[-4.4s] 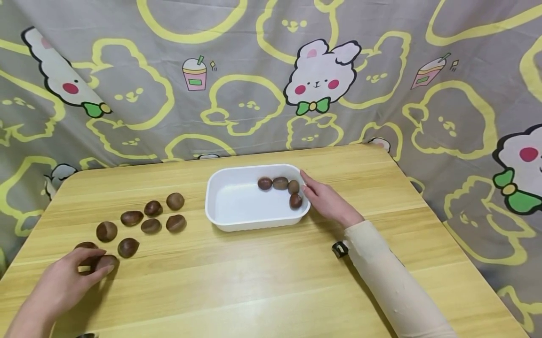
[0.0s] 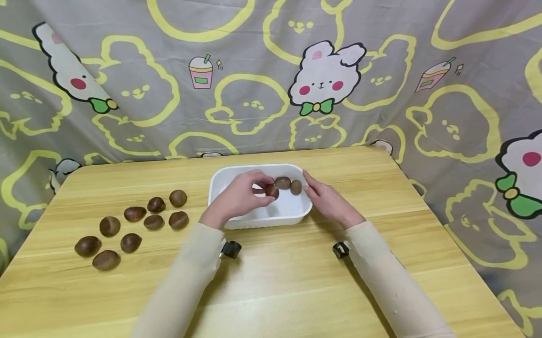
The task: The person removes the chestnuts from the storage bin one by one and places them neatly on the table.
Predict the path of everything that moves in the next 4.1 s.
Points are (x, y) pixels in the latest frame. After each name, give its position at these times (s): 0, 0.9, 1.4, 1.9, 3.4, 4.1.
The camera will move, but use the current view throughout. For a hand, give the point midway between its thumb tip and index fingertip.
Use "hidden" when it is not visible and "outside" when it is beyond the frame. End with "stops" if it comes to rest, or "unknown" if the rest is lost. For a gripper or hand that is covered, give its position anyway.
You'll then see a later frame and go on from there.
brown chestnut: (272, 192) (194, 215) (177, 235) (182, 237) hidden (187, 233)
left hand: (275, 194) (194, 215) (177, 236) (183, 240) (245, 187) (266, 182)

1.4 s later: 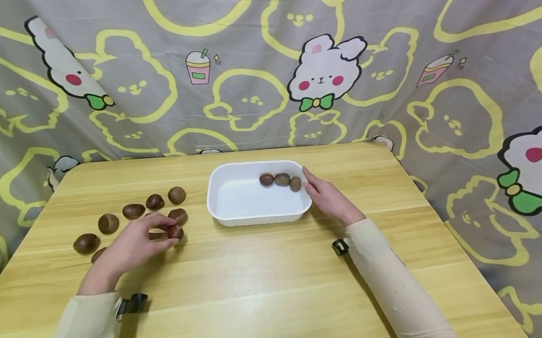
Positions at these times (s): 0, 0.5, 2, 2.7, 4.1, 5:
left hand: (175, 234) (181, 238) (243, 184) (265, 179) (266, 178) (264, 182)

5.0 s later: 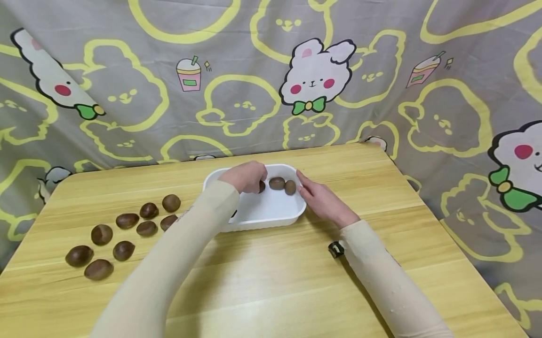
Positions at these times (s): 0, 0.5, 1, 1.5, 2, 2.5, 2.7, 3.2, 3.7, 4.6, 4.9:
brown chestnut: (260, 186) (260, 189) (254, 174) (227, 181) (173, 210) (151, 236) (150, 244) (155, 251) stops
left hand: (258, 186) (260, 191) (255, 180) (230, 185) (177, 214) (154, 237) (153, 244) (157, 253) (159, 253) (161, 231) (196, 197)

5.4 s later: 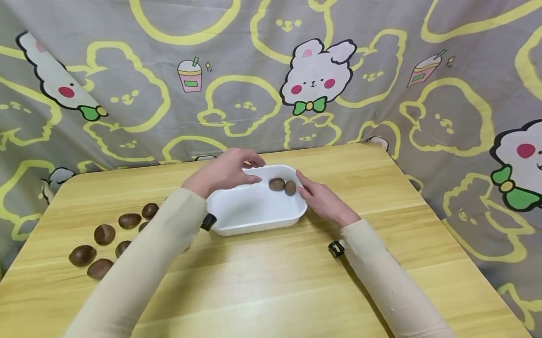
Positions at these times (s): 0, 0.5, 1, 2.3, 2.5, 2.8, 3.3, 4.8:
brown chestnut: (276, 184) (276, 184) (278, 185) (274, 184) (266, 181) (255, 183) (231, 195) (128, 267)
left hand: (262, 173) (277, 181) (277, 189) (273, 185) (267, 183) (256, 185) (232, 196) (125, 268)

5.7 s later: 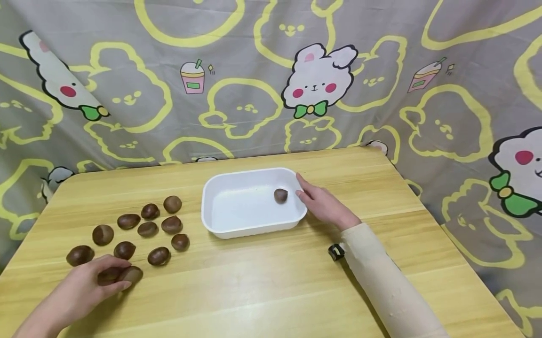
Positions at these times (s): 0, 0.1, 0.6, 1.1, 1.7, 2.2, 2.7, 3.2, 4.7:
brown chestnut: (280, 195) (280, 195) (280, 195) (280, 195) (280, 195) (280, 195) (281, 192) (283, 191) (221, 196)
left hand: (130, 277) (131, 277) (132, 258) (177, 200) (250, 169) (281, 181) (284, 193) (285, 198) (227, 203)

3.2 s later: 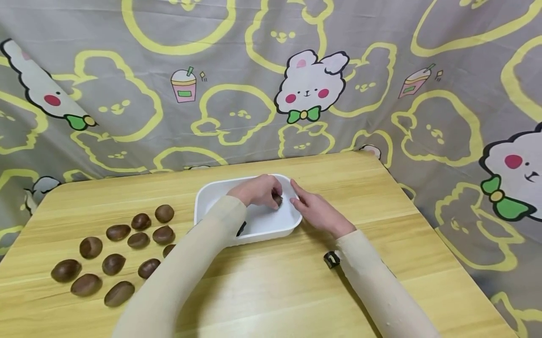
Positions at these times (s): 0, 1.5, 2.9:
brown chestnut: (277, 199) (217, 206) (171, 271)
left hand: (279, 204) (220, 212) (174, 276)

